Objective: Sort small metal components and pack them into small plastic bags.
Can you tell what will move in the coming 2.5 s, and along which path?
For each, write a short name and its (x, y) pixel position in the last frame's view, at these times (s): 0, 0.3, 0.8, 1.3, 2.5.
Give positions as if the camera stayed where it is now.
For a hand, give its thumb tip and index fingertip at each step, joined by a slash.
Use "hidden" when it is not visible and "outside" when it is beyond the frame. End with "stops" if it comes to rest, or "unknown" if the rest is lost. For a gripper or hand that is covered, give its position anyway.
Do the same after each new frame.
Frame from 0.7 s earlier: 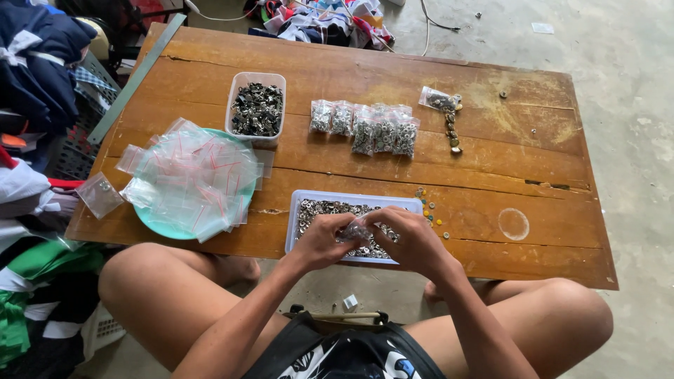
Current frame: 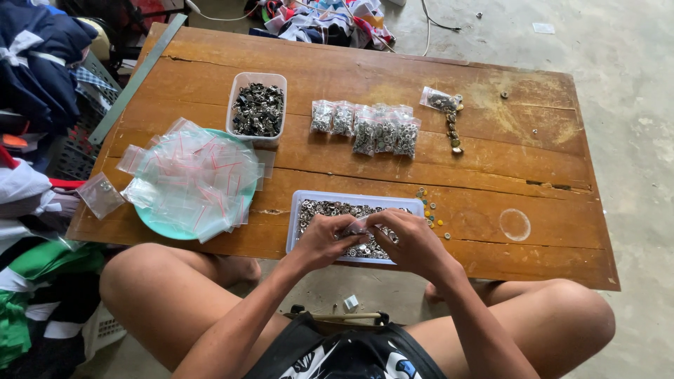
left hand: (367, 239)/(366, 235) (365, 239)/(369, 228) (367, 240)/(369, 232) (373, 246)/(369, 209) (368, 236)/(361, 214)

